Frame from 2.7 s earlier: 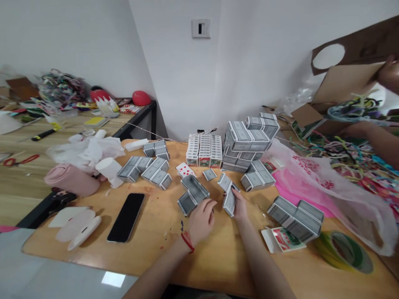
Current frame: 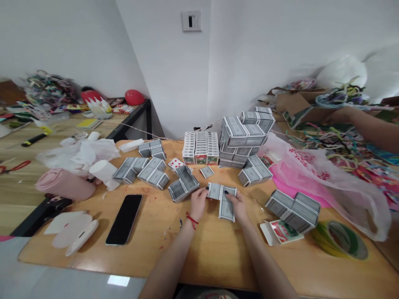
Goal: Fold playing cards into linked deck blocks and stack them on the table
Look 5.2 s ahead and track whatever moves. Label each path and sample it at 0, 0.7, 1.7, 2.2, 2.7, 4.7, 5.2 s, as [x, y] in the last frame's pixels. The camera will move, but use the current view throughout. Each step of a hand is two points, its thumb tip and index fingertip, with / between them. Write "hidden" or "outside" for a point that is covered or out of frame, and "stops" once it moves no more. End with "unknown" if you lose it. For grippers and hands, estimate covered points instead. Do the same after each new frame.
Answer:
red hearts playing card: [175, 164] [175, 164] [175, 164] [175, 164] [175, 164] [180, 168] [183, 167]
left hand: [208, 191]/[211, 193] [209, 194]/[212, 189] [209, 191]/[210, 191] [211, 191]/[211, 187] [213, 197]/[211, 185] [179, 170]/[179, 167] [185, 168]/[178, 166]

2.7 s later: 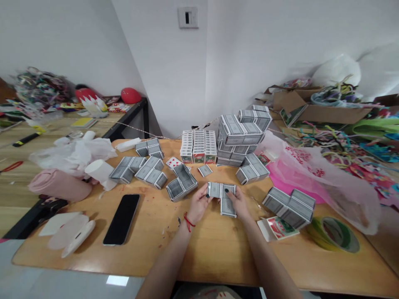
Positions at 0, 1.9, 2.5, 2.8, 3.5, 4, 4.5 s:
flat L-shaped panel of folded cards: [224, 197] hidden [225, 195] [225, 196] [236, 190] [231, 190] [216, 183]
red hearts playing card: [173, 163] [178, 166] [181, 166] [189, 167] [212, 170] hidden hidden
left hand: [211, 196]/[209, 183] [177, 170]/[177, 166] [183, 167]/[176, 165] [181, 165]/[180, 166] [208, 177]/[213, 179] [226, 208]/[233, 198] [218, 187]/[217, 189]

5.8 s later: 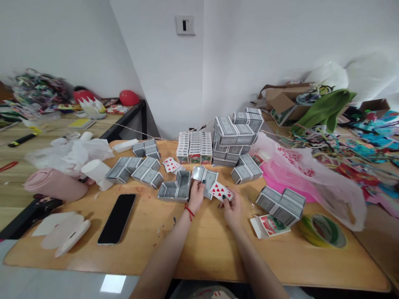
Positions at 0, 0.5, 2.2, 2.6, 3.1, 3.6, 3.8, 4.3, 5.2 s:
left hand: [204, 183]/[205, 182] [204, 183]/[205, 182] [209, 186]/[210, 191] [208, 188]/[211, 186] [213, 189]/[215, 191] [213, 189]/[216, 192] [213, 190]/[216, 191] [213, 191]/[216, 192] [214, 192]/[212, 194]
right hand: [225, 197]/[227, 190] [226, 196]/[228, 191] [219, 194]/[221, 189] [224, 190]/[226, 187] [225, 188]/[225, 184] [224, 190]/[224, 187] [225, 190]/[226, 188] [224, 190]/[224, 192] [221, 191]/[222, 191]

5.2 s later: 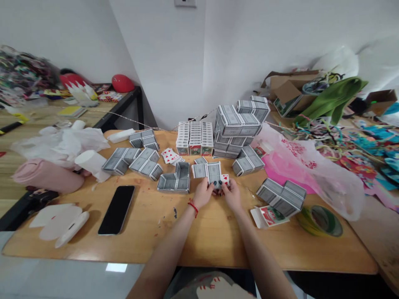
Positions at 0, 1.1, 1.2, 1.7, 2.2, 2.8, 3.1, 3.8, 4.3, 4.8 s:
flat L-shaped panel of folded cards: [209, 174] [202, 173] stops
red hearts playing card: [224, 180] [213, 178] [210, 178] [212, 186] [208, 185] [209, 184] [209, 184] [210, 184] [208, 187] [208, 187]
left hand: [214, 184]/[212, 186] [213, 182]/[213, 177] [211, 180]/[212, 176] [210, 181]/[211, 178] [205, 176]/[211, 176] [211, 184]/[214, 179] [214, 185]/[215, 181] [216, 181]/[215, 183] [209, 182]/[209, 179] [206, 181]/[205, 183]
right hand: [221, 183]/[222, 183] [210, 194]/[211, 176] [211, 194]/[211, 178] [216, 187]/[211, 188] [210, 187]/[207, 191] [208, 186]/[208, 192] [208, 188]/[208, 195] [209, 189]/[208, 195] [212, 189]/[208, 187] [210, 186]/[209, 189]

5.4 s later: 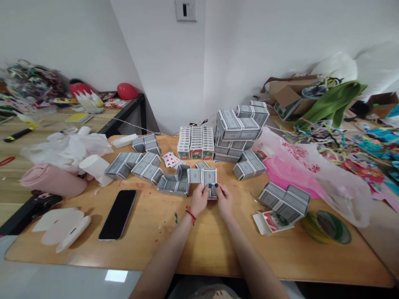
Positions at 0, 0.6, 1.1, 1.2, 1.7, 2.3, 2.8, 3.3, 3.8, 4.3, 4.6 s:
flat L-shaped panel of folded cards: [206, 179] [208, 180] [205, 180] [203, 180] [203, 179] [208, 189] [213, 183] [212, 183] [212, 183] [212, 182] [223, 180]
red hearts playing card: [212, 192] [214, 194] [212, 191] [212, 191] [212, 191] [214, 204] [218, 196] [216, 194] [216, 194] [216, 193] [228, 191]
six of hearts playing card: [170, 159] [170, 159] [170, 159] [170, 159] [170, 159] [170, 159] [170, 159] [174, 160] [175, 160] [174, 156] [190, 164]
left hand: [210, 187]/[208, 192] [211, 187]/[208, 193] [208, 185]/[207, 191] [207, 185]/[206, 191] [207, 185]/[206, 191] [212, 195]/[211, 198] [209, 187]/[204, 194] [175, 165]/[170, 160] [177, 166]/[170, 160] [179, 161]/[170, 155] [193, 172]/[193, 151]
right hand: [217, 187]/[214, 185] [219, 191]/[214, 188] [217, 195]/[213, 195] [217, 196]/[213, 197] [216, 198]/[212, 194] [220, 179]/[216, 178] [217, 180]/[216, 181] [217, 179]/[216, 180] [217, 179]/[215, 180] [218, 178]/[216, 179] [227, 176]/[221, 176]

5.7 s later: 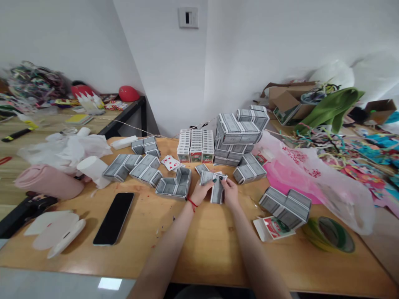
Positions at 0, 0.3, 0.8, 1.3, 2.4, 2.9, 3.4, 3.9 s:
flat L-shaped panel of folded cards: [214, 185] [207, 180] [205, 177] [205, 179] stops
red hearts playing card: [216, 196] [210, 190] [208, 188] [206, 190] [205, 192] stops
six of hearts playing card: [222, 177] [226, 179] [224, 179] [222, 182] stops
left hand: [215, 184]/[216, 175] [207, 174]/[204, 169] [205, 170]/[204, 166] [207, 172]/[206, 169] stops
right hand: [222, 180]/[219, 179] [227, 179]/[231, 171] [226, 178]/[226, 171] [223, 179]/[222, 176] [223, 181]/[222, 179] [223, 181]/[222, 179] [223, 181]/[222, 179] [225, 179]/[225, 175]

